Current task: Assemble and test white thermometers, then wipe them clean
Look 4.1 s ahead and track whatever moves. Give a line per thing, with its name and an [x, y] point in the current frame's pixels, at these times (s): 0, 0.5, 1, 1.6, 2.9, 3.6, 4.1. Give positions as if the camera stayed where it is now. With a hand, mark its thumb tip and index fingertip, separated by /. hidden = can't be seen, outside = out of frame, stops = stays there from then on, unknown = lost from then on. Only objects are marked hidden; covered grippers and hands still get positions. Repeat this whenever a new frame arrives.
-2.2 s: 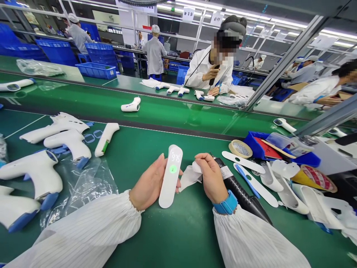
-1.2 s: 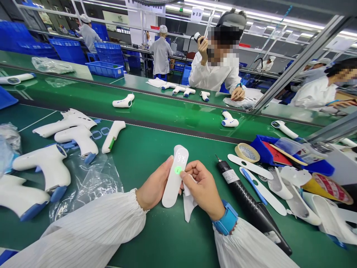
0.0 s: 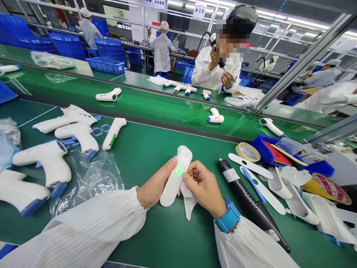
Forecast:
white infrared thermometer: [176, 176] [176, 177] [176, 177] [176, 177] [176, 178] [181, 192] [185, 211]
white wiping cloth: [189, 200] [189, 201] [189, 199] [189, 199] [190, 200] [200, 193] [200, 198]
left hand: [177, 155]/[183, 175] [177, 154]/[184, 177] [173, 151]/[187, 170] [177, 153]/[186, 171] [178, 156]/[183, 178] [194, 177]/[194, 188] [194, 182]/[206, 202]
right hand: [182, 173]/[187, 176] [182, 173]/[187, 176] [187, 169]/[187, 175] [181, 173]/[186, 175] [182, 175]/[188, 178] [192, 158]/[195, 163] [188, 158]/[191, 163]

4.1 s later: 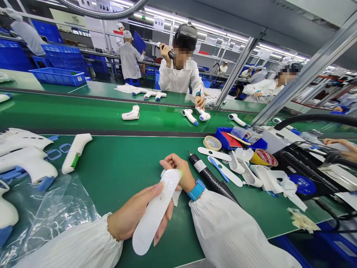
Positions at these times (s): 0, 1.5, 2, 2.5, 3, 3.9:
white infrared thermometer: [157, 211] [144, 165] [145, 160] [145, 160] stops
white wiping cloth: [175, 195] [174, 174] [174, 173] [174, 170] [186, 168] [163, 159]
left hand: [164, 181]/[176, 196] [135, 145]/[151, 153] [136, 141]/[151, 148] [136, 142]/[152, 148] [136, 143]/[152, 149] [141, 145]/[154, 154]
right hand: [161, 161]/[164, 164] [177, 160]/[176, 155] [175, 169]/[174, 162] [177, 163]/[179, 167] [185, 153]/[188, 162] [157, 155]/[154, 157]

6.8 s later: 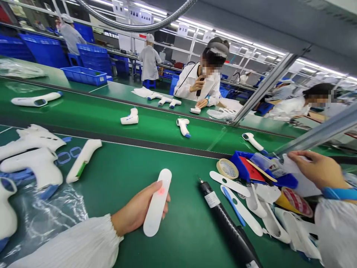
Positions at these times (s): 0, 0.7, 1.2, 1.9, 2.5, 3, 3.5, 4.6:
white infrared thermometer: [158, 202] [160, 232] [162, 230] [157, 201] [155, 196] stops
white wiping cloth: [290, 165] [166, 173] [168, 176] [181, 173] [176, 185] [174, 187] [174, 191] hidden
left hand: [162, 180]/[167, 196] [173, 213]/[180, 213] [170, 204]/[177, 215] [155, 177]/[168, 193] [152, 172]/[165, 188] [152, 172]/[165, 187] [152, 173]/[165, 188] [152, 173]/[163, 193]
right hand: [286, 150]/[290, 159] [165, 164]/[163, 164] [168, 166]/[167, 165] [184, 164]/[184, 163] [179, 175]/[180, 173] [176, 179]/[176, 175] [168, 186]/[166, 185] [164, 192]/[157, 196]

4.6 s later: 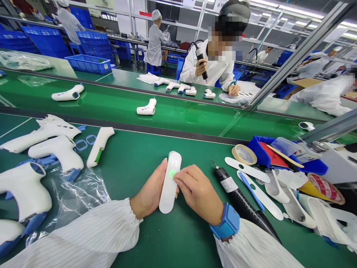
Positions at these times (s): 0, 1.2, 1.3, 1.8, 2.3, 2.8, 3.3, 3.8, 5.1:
white infrared thermometer: [170, 182] [171, 182] [171, 182] [171, 182] [171, 182] [173, 183] [173, 182] [172, 182] [172, 169]
white wiping cloth: hidden [188, 180] [188, 180] [188, 176] [188, 176] [189, 175] [189, 175] [196, 167] [191, 173]
left hand: [167, 158]/[179, 177] [167, 158]/[181, 176] [168, 158]/[181, 176] [169, 159]/[182, 175] [180, 172]/[181, 171] [180, 177]/[182, 170] [179, 178]/[182, 172] [177, 180]/[180, 174] [179, 184]/[177, 160]
right hand: [180, 176]/[173, 180] [185, 171]/[184, 173] [185, 170]/[184, 172] [188, 165]/[187, 166] [188, 166]/[187, 167] [190, 164]/[188, 165] [190, 164]/[189, 165] [199, 159]/[196, 157] [192, 164]/[190, 162]

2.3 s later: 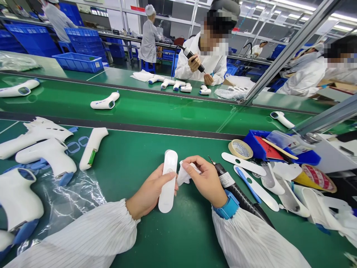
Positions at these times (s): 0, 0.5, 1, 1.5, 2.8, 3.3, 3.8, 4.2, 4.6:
white infrared thermometer: [168, 181] [169, 181] [169, 181] [169, 180] [168, 168] stops
white wiping cloth: [185, 173] [186, 173] [186, 173] [192, 164] [187, 170] [182, 182] [179, 184] [180, 188] [182, 187]
left hand: [176, 171]/[177, 169] [176, 175]/[178, 168] [175, 176]/[178, 170] [173, 178]/[177, 172] [175, 182]/[173, 158] [177, 185]/[168, 153] [177, 186]/[168, 153] [178, 187]/[170, 156] [179, 184]/[171, 154]
right hand: [184, 163]/[183, 164] [186, 162]/[184, 163] [187, 162]/[185, 163] [194, 156]/[192, 154] [188, 162]/[186, 160] [178, 171]/[179, 171] [174, 171]/[178, 171] [175, 173]/[183, 173] [176, 176]/[182, 173]

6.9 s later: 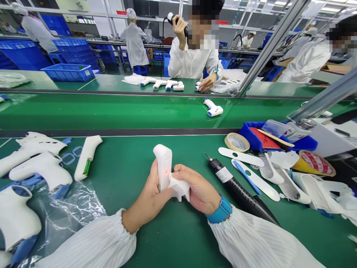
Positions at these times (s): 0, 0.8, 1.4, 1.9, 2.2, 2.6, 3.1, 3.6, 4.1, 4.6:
white infrared thermometer: [163, 169] [165, 177] [169, 190] [180, 220] [177, 214] [167, 184] [165, 179] stops
white wiping cloth: [180, 188] [181, 183] [189, 169] [185, 170] [185, 169] [188, 167] [185, 170] [184, 171] stops
left hand: [175, 185]/[167, 157] [172, 187]/[173, 166] [177, 179]/[179, 181] [193, 224]/[195, 217] [190, 216]/[193, 210] [165, 166]/[178, 177] [160, 160]/[172, 171] [159, 159]/[172, 170] [158, 160]/[173, 173] [158, 161]/[174, 176]
right hand: [173, 173]/[178, 173] [179, 167]/[184, 170] [189, 155]/[194, 158] [182, 156]/[187, 158] [183, 156]/[188, 158] [188, 154]/[192, 156] [185, 157]/[188, 159] [182, 158]/[185, 160] stops

